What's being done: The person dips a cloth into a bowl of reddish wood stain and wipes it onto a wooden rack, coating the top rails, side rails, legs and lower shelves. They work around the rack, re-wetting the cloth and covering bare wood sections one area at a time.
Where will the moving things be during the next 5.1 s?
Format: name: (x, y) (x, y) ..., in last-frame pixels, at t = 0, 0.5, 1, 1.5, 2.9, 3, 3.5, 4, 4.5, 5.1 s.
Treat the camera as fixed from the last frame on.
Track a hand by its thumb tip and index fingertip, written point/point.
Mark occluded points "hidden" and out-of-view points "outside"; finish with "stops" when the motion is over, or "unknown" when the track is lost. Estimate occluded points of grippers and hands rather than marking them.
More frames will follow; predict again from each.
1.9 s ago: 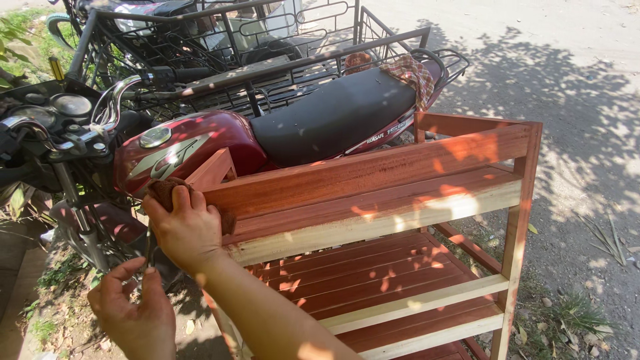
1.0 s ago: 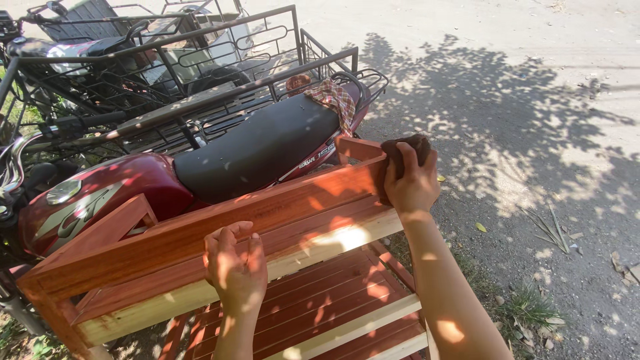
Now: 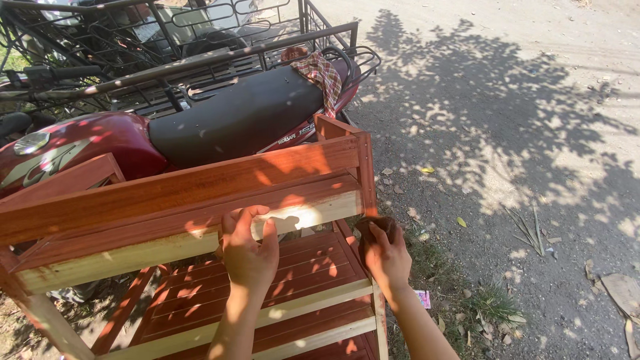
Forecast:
brown stain-soaked cloth: (375, 234) (343, 209) (250, 228) (288, 229) (323, 224) (375, 212) (380, 215) (314, 227) (340, 224) (375, 208)
left hand: (268, 222)/(265, 211) (199, 270)/(195, 259) (190, 263)/(183, 253) (204, 270)/(197, 257) (264, 254)/(249, 219) (266, 255)/(253, 220) (287, 249)/(281, 219) (304, 235)/(302, 213) (292, 243)/(290, 224) (305, 237)/(303, 222)
right hand: (366, 236)/(369, 222) (347, 205)/(361, 190) (243, 231)/(256, 231) (275, 227)/(296, 215) (315, 219)/(328, 222) (362, 206)/(378, 206) (368, 201)/(380, 209) (310, 232)/(316, 229) (323, 219)/(340, 210) (361, 199)/(373, 190)

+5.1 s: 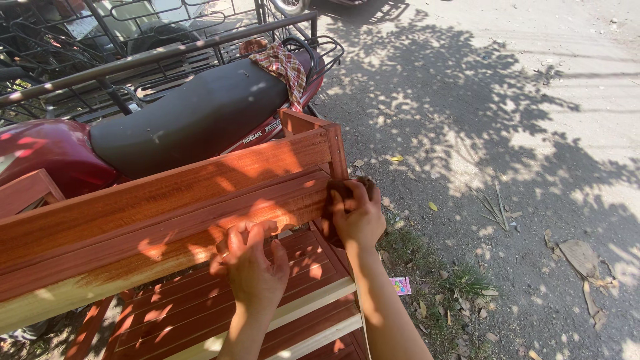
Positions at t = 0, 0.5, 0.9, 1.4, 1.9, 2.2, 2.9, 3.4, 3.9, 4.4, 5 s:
brown stain-soaked cloth: (347, 202) (351, 199) (357, 203) (365, 236) (313, 200) (184, 233) (150, 252) (128, 255) outside (68, 348) (85, 330)
left hand: (275, 240)/(272, 225) (269, 250)/(265, 232) (271, 251)/(266, 232) (271, 255)/(267, 234) (190, 271)/(170, 249) (109, 309)/(73, 293) (39, 346)/outside outside outside outside outside
right hand: (332, 194)/(344, 183) (339, 190)/(352, 182) (346, 188)/(357, 181) (356, 222)/(364, 212) (300, 191)/(311, 182) (163, 234)/(185, 225) (131, 255)/(138, 245) (106, 260)/(127, 247) outside outside/(6, 346) (40, 344)/(32, 329)

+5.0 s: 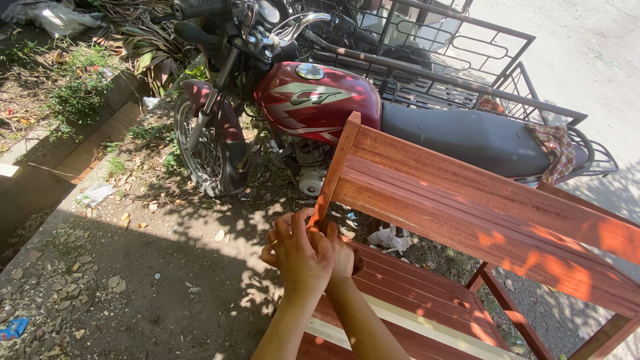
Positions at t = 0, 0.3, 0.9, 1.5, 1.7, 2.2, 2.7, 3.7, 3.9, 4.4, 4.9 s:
brown stain-soaked cloth: (340, 252) (352, 173) (326, 257) (338, 228) (347, 243) (356, 206) (343, 210) (401, 238) (442, 262) (438, 262) (391, 245)
left hand: (316, 240)/(308, 212) (310, 237)/(299, 212) (296, 242)/(285, 218) (295, 237)/(283, 214) (316, 236)/(306, 213) (334, 247)/(328, 223) (314, 252)/(309, 232) (350, 237)/(348, 205) (365, 230)/(372, 195) (364, 223)/(369, 202) (360, 227)/(367, 202)
right hand: (312, 238)/(314, 225) (328, 167)/(337, 158) (296, 256)/(298, 242) (312, 229)/(324, 215) (320, 236)/(326, 231) (332, 199)/(340, 193) (321, 204)/(328, 203) (384, 228)/(395, 224) (428, 243)/(445, 244) (419, 247)/(433, 246) (378, 231)/(388, 233)

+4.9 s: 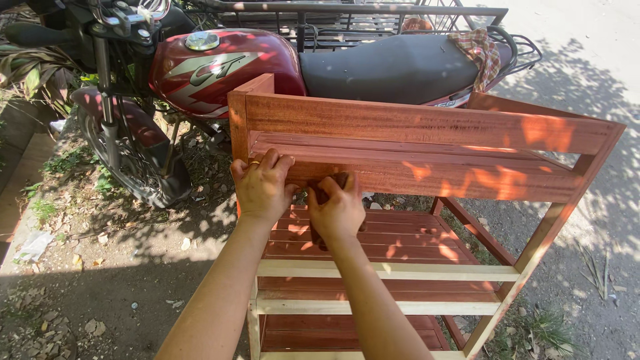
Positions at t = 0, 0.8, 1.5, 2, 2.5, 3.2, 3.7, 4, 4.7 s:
brown stain-soaked cloth: (330, 198) (397, 201) (419, 199) (360, 188) (427, 191) (483, 196) (430, 191) (331, 174) (297, 166)
left hand: (293, 190)/(291, 162) (296, 189)/(293, 162) (294, 188)/(291, 161) (294, 189)/(290, 163) (295, 192)/(291, 165) (289, 195)/(282, 164) (295, 194)/(285, 168) (281, 203)/(264, 163) (266, 224)/(264, 194)
right hand: (313, 188)/(324, 187) (383, 178)/(396, 180) (414, 173)/(425, 178) (344, 175)/(352, 174) (424, 166)/(442, 172) (489, 180)/(496, 175) (436, 168)/(445, 183) (317, 160)/(326, 161) (281, 162)/(284, 158)

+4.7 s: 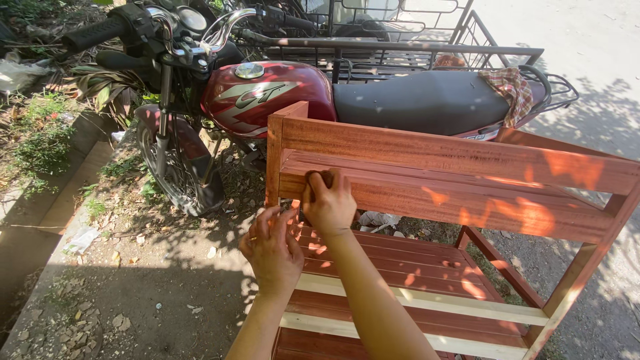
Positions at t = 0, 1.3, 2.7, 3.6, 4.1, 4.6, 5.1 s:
brown stain-soaked cloth: (322, 188) outside (619, 238) (575, 303) (599, 262) (608, 278) outside
left hand: (289, 240)/(289, 211) (530, 265)/(544, 240) (510, 347)/(512, 321) outside/(522, 341) (508, 337)/(511, 309) (531, 322)/(541, 295) (557, 285)/(565, 261)
right hand: (308, 184)/(311, 179) outside (606, 229)/(625, 222) (558, 291)/(575, 286) (581, 261)/(593, 255) (587, 272)/(620, 269) (623, 207)/(639, 200)

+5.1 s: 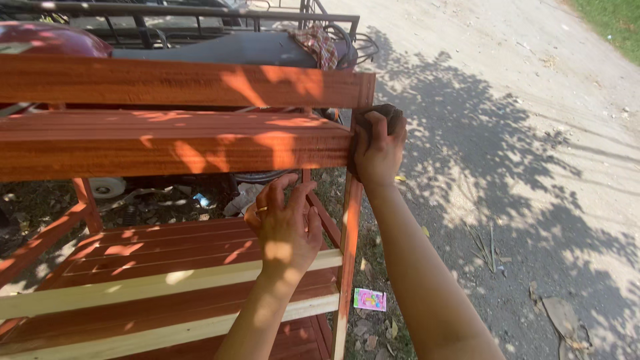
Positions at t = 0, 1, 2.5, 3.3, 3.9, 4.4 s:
brown stain-soaked cloth: (374, 130) outside (349, 359) outside outside (360, 332)
left hand: (312, 215)/(311, 188) outside/(317, 356) outside outside outside/(312, 352) outside/(314, 350)
right hand: (360, 126)/(367, 115) outside (343, 358)/(348, 355) outside outside/(347, 358) (358, 326)/(367, 323)

